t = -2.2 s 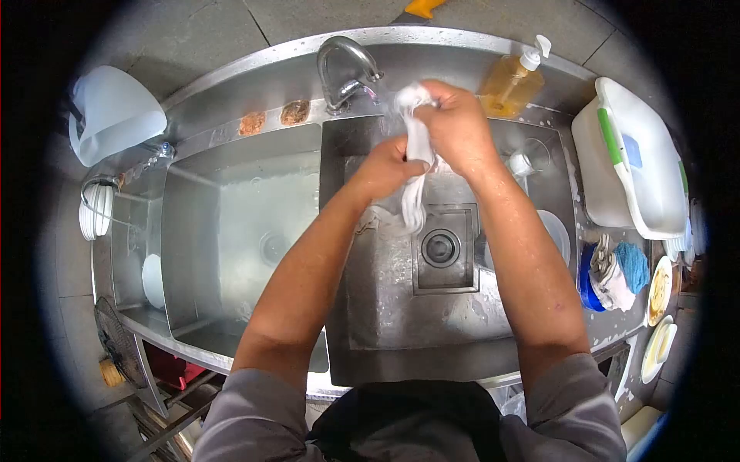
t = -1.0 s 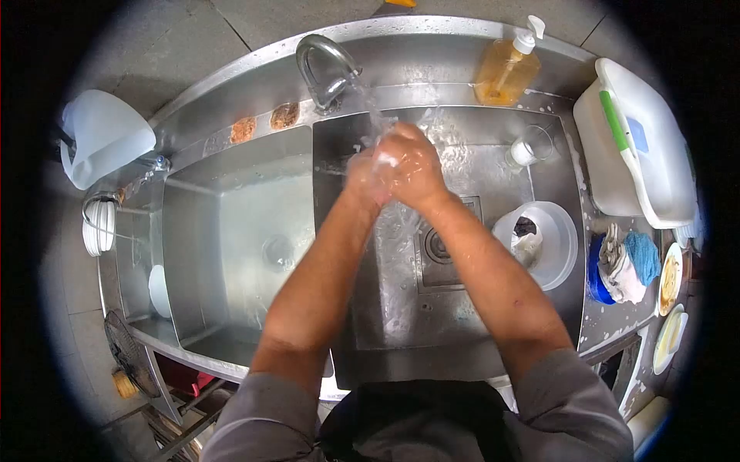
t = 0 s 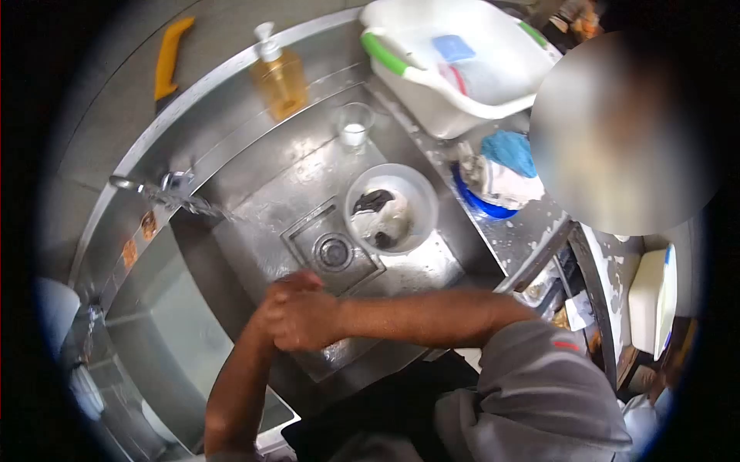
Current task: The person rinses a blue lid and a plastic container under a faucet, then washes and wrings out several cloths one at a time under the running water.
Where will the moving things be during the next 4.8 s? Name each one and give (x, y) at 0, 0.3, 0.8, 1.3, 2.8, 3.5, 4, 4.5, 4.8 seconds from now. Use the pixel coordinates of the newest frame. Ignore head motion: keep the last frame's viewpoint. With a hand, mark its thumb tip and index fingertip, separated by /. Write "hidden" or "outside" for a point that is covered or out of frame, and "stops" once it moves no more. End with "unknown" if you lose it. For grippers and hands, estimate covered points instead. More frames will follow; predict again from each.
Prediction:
white cloth: (225, 207) (238, 199) (192, 242) (205, 220) hidden (507, 168) (514, 166) stops
white cloth: (387, 221) (387, 221) (387, 221) (387, 221) (387, 221) (387, 221) (400, 219) (412, 185) (387, 164)
dark cloth: (372, 202) (372, 202) (372, 202) (372, 202) (372, 202) (372, 202) (377, 200) (400, 141) (382, 220)
left hand: (274, 261)/(278, 253) (215, 197)/(215, 183) (175, 189)/(170, 205) (166, 220)/(159, 222) (321, 293)/(327, 293) (514, 186)/(506, 172) (388, 219)/(381, 206) (409, 164)/(406, 144) (373, 197)/(351, 155)
right hand: (292, 341)/(287, 337) (261, 240)/(263, 203) (220, 204)/(217, 206) (209, 209)/(207, 202) (305, 355)/(303, 349) (525, 153)/(524, 140) (573, 153)/(577, 134) (412, 194)/(410, 168) (373, 138)/(371, 119)

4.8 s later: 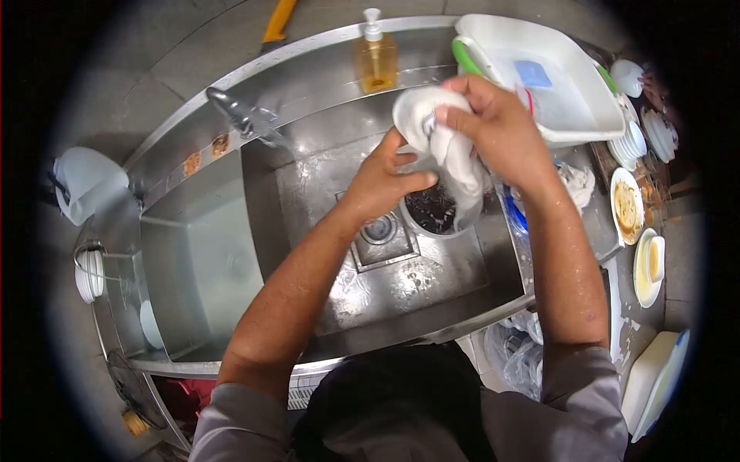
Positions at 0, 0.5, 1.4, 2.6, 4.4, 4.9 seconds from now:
white cloth: (445, 141) (276, 178) (289, 165) (287, 174) (286, 173) (307, 161)
left hand: (428, 167)/(420, 132) (284, 166)/(301, 161) (271, 172)/(267, 167) (289, 156)/(287, 153) (291, 178)/(296, 182) (301, 169)/(311, 169)
right hand: (439, 115)/(442, 103) (276, 171)/(285, 169) (297, 141)/(299, 134) (284, 151)/(286, 145) (270, 190)/(278, 189) (308, 157)/(311, 165)

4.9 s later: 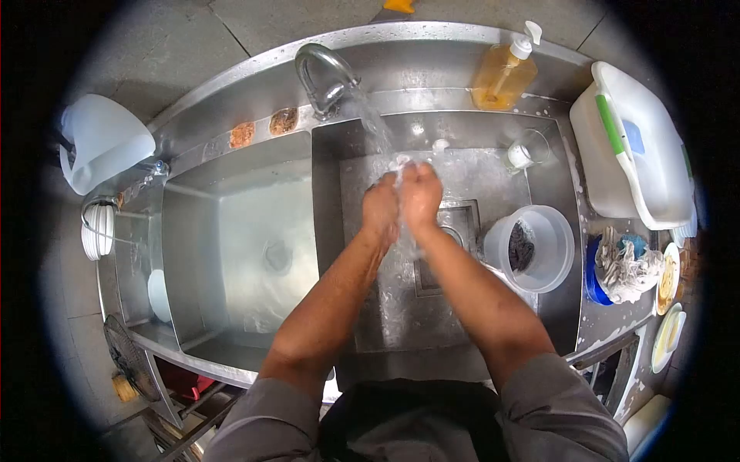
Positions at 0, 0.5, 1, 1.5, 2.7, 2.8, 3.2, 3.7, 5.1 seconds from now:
white cloth: (401, 171) (390, 172) (389, 163) (399, 193) (378, 173) (394, 188) (395, 145) (361, 184) (363, 164)
left hand: (391, 179)/(401, 181) (376, 137)/(377, 130) (364, 144)/(371, 139) (387, 162)/(393, 165) (389, 168)/(388, 171) (387, 169)/(386, 168) (393, 168)/(382, 147) (376, 171)/(387, 168) (356, 143)/(379, 138)
right hand: (405, 168)/(406, 177) (356, 121)/(376, 129) (412, 157)/(404, 149) (400, 178)/(407, 183) (375, 165)/(380, 168) (392, 157)/(395, 160) (397, 128)/(394, 115) (377, 183)/(382, 167) (349, 160)/(359, 156)

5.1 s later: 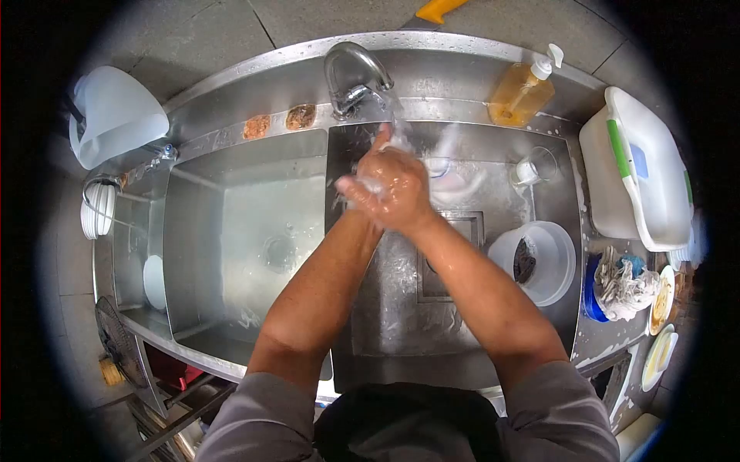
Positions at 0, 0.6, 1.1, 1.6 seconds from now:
white cloth: (383, 167) (389, 161) (408, 193) (359, 109)
left hand: (377, 146)/(399, 143) (363, 145)/(371, 147) (410, 154)/(414, 160) (333, 72)/(339, 61)
right hand: (371, 162)/(381, 159) (405, 127)/(410, 132) (398, 115)/(402, 123) (412, 173)/(405, 171)

